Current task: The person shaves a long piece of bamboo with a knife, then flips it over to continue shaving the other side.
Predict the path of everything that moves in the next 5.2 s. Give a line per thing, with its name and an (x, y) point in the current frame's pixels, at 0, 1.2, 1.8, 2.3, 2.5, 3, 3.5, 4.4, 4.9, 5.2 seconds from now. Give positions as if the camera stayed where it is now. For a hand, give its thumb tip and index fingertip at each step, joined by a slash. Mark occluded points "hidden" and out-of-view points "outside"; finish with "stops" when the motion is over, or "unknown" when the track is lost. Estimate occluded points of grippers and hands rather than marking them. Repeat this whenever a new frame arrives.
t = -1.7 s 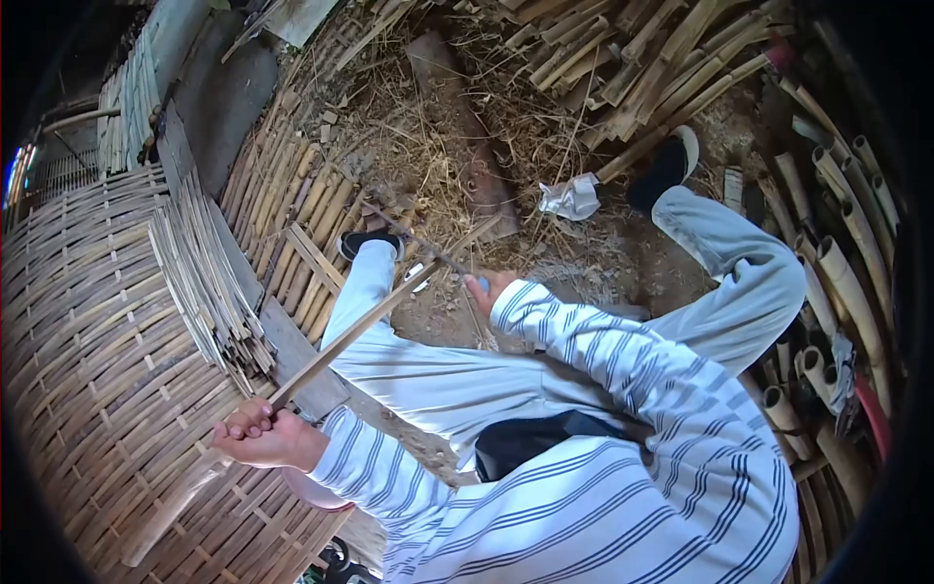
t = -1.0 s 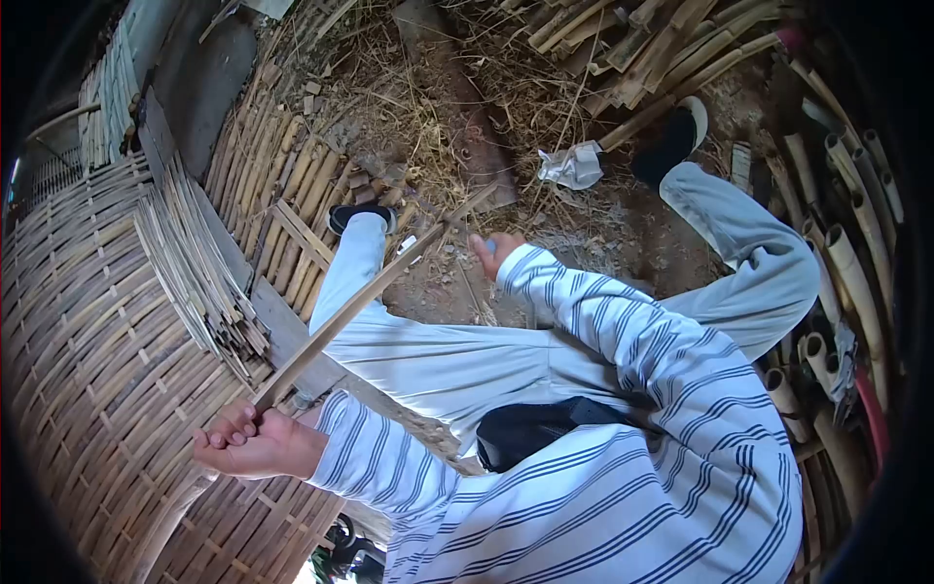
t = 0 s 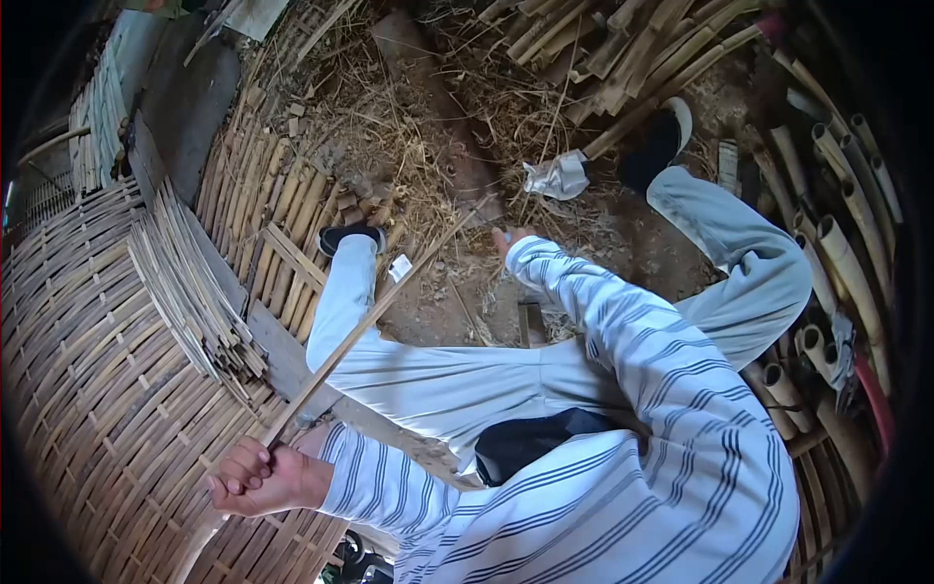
long split bamboo slat: (327, 366) (324, 361) (312, 355) (304, 354) (301, 359) (289, 371) (291, 361) (295, 353) (280, 396) (296, 403)
long knife with gray handle: (480, 216) (457, 239) (486, 221) (419, 232) (422, 211) (445, 238) (437, 248) (510, 214) (506, 196) (510, 154)
left hand: (203, 476)/(244, 493) (203, 467)/(235, 480) (186, 454)/(221, 469) (178, 443)/(213, 465) (179, 445)/(207, 461) (166, 440)/(203, 453) (162, 432)/(194, 440) (173, 436)/(203, 456) (231, 558)/(239, 547) (224, 557)/(228, 544)
right hand: (489, 231)/(502, 241) (473, 246)/(491, 253) (493, 247)/(508, 244) (450, 250)/(472, 258) (459, 242)/(471, 259) (461, 270)/(488, 280) (476, 281)/(501, 277) (537, 235)/(554, 231) (524, 216)/(551, 222) (493, 191)/(504, 213)

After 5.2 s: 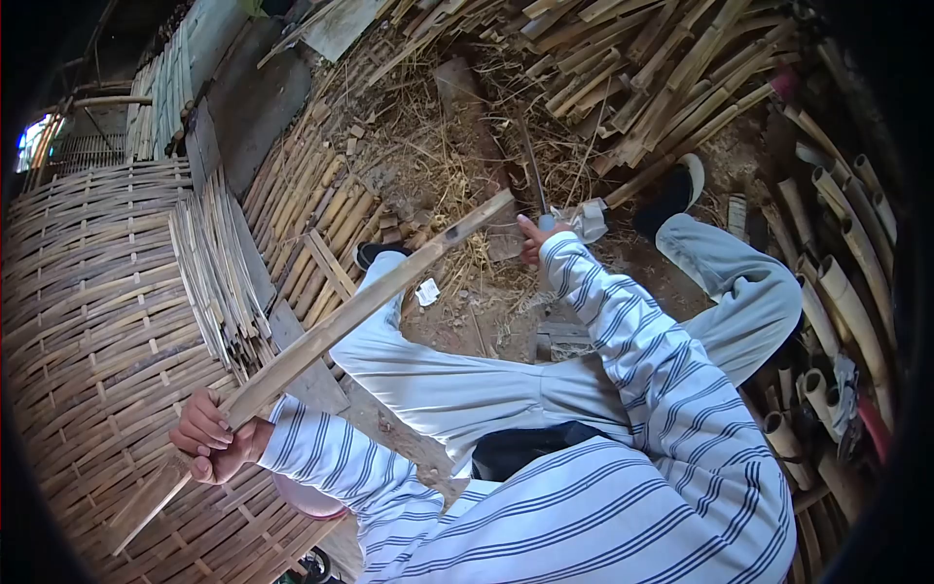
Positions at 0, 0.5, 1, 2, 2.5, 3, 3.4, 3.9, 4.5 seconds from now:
long split bamboo slat: (321, 337) (399, 245) (578, 24) outside hidden hidden hidden outside hidden
long knife with gray handle: (537, 187) (643, 143) outside hidden hidden hidden outside (521, 69) (438, 107)
left hand: (197, 459)/(206, 454) (232, 373)/(229, 367) (411, 249)/(421, 233) unknown
right hand: (519, 216)/(527, 238) (585, 154)/(584, 168) outside/(647, 5) outside unknown

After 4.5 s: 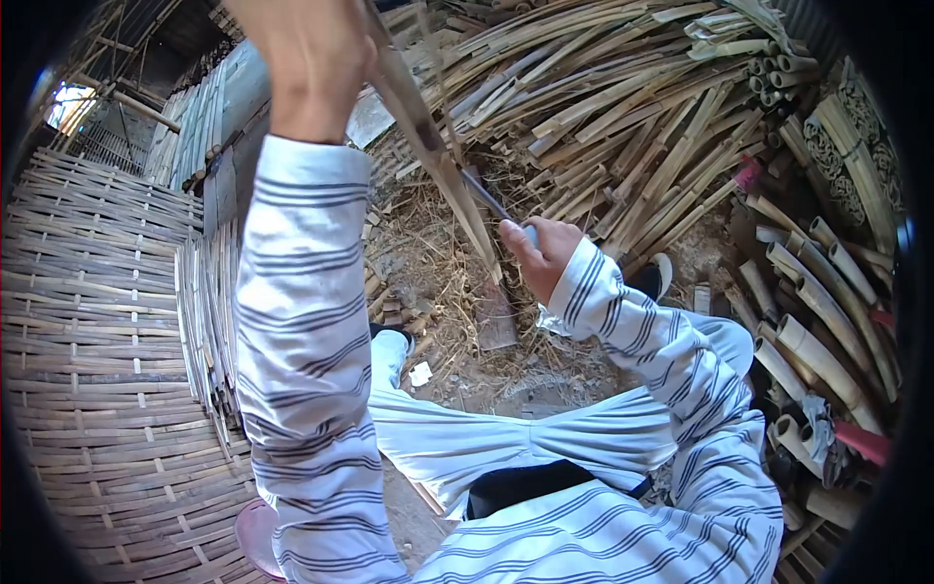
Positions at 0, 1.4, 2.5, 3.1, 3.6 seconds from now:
long knife with gray handle: (493, 206) (491, 199) (478, 150) (499, 206) (488, 198)
right hand: (506, 225)/(531, 254) (505, 214)/(515, 260) (498, 190)/(522, 234) (510, 220)/(528, 248) (535, 257)/(547, 241)

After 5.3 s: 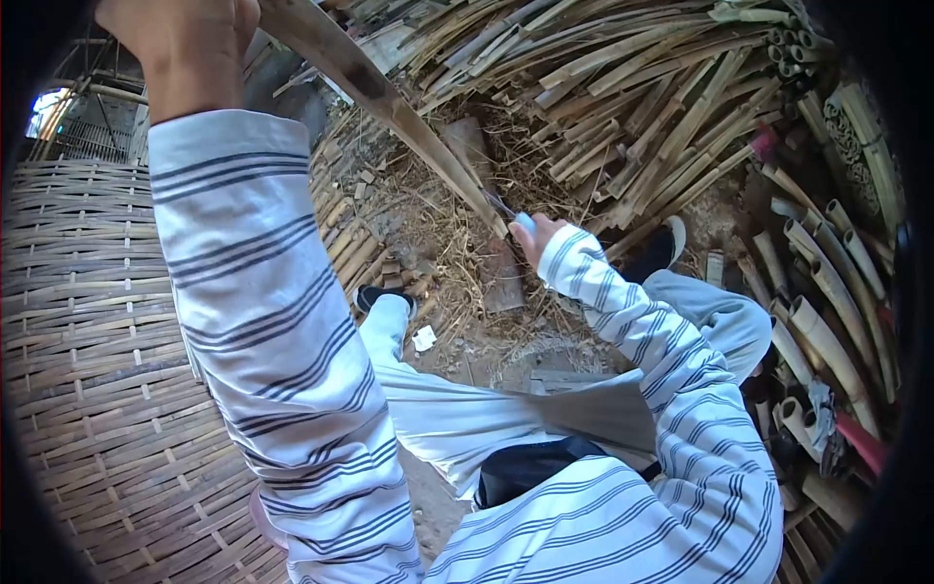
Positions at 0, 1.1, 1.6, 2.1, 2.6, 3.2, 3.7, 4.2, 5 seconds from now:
long split bamboo slat: (362, 80) (366, 83) (356, 83) (371, 84) (350, 70) (314, 145) (307, 255) (305, 278) (331, 276)
long knife with gray handle: (498, 203) (465, 139) (516, 239) (495, 153) (527, 253) (536, 255) (492, 243) (503, 240) (506, 241)
right hand: (523, 222)/(534, 236) (494, 183)/(511, 182) (531, 257)/(542, 267) (523, 199)/(535, 206) (536, 273)/(548, 268) (548, 275)/(559, 278) (505, 261)/(512, 263) (506, 255)/(516, 253) (510, 262)/(521, 265)

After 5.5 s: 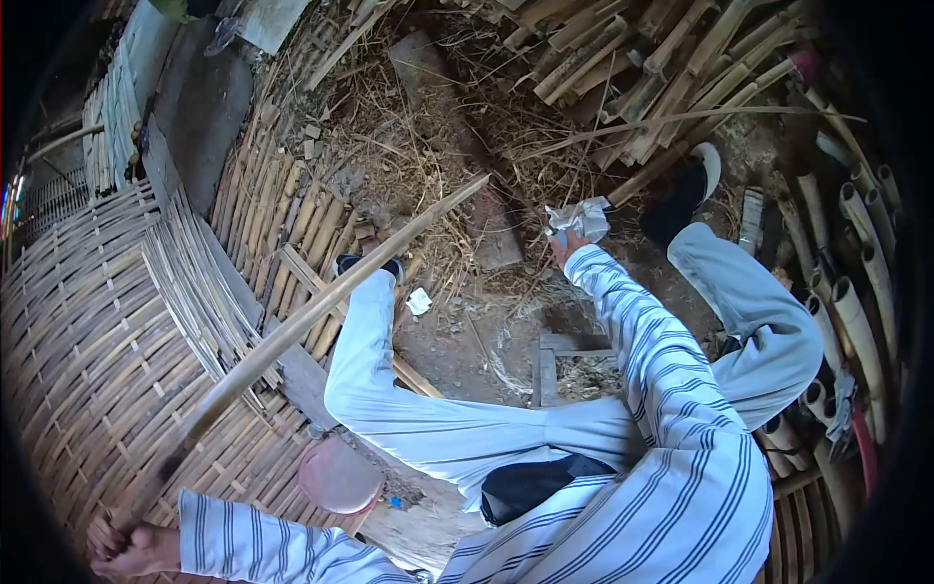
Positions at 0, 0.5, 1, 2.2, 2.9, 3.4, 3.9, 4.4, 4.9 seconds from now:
long split bamboo slat: (251, 366) (231, 416) (199, 487) (209, 408) (223, 396) (217, 394) (209, 419) (215, 445) (213, 393)
long knife with gray handle: (543, 213) (525, 203) (506, 198) (417, 253) (464, 220) (511, 218) (528, 235) (391, 280) (436, 247)
right hand: (548, 240)/(565, 229) (550, 241)/(568, 238) (524, 236)/(531, 246) (452, 289)/(472, 277) (481, 251)/(498, 238) (520, 244)/(538, 236) (537, 258)/(555, 252) (431, 310)/(444, 288) (445, 278)/(458, 262)

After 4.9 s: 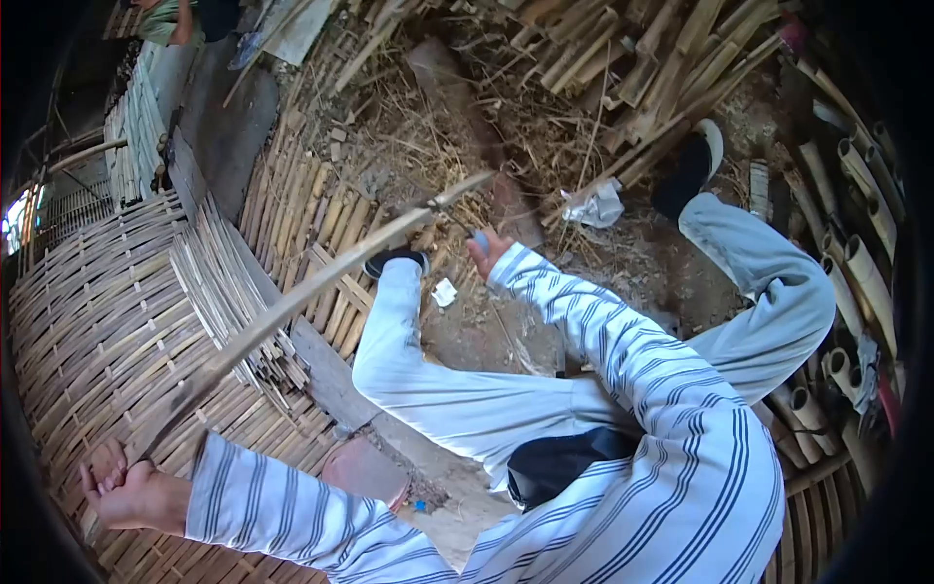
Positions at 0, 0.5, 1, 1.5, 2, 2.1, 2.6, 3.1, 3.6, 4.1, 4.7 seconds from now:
long split bamboo slat: (241, 346) (246, 358) (255, 350) (247, 352) (244, 350) (233, 356) (176, 448) (109, 474) (94, 289) (179, 245) (213, 70)
long knife with gray handle: (458, 220) (490, 200) (462, 224) (474, 215) (497, 198) (501, 195) (523, 179) (592, 167) (591, 175) (616, 162) (665, 90)
left hand: (87, 464)/(107, 486) (93, 488)/(107, 493) (98, 484)/(113, 495) (94, 486)/(114, 505) (82, 479)/(105, 500) (76, 477)/(105, 507) unknown
right hand: (468, 248)/(480, 235) (492, 233)/(509, 232) (479, 264)/(495, 252) (489, 233)/(508, 229) (503, 218)/(511, 215) (511, 220)/(522, 220) (539, 229)/(551, 229) (603, 259)/(617, 237) (600, 242)/(610, 252) (618, 229)/(625, 238) (640, 209)/(656, 188)

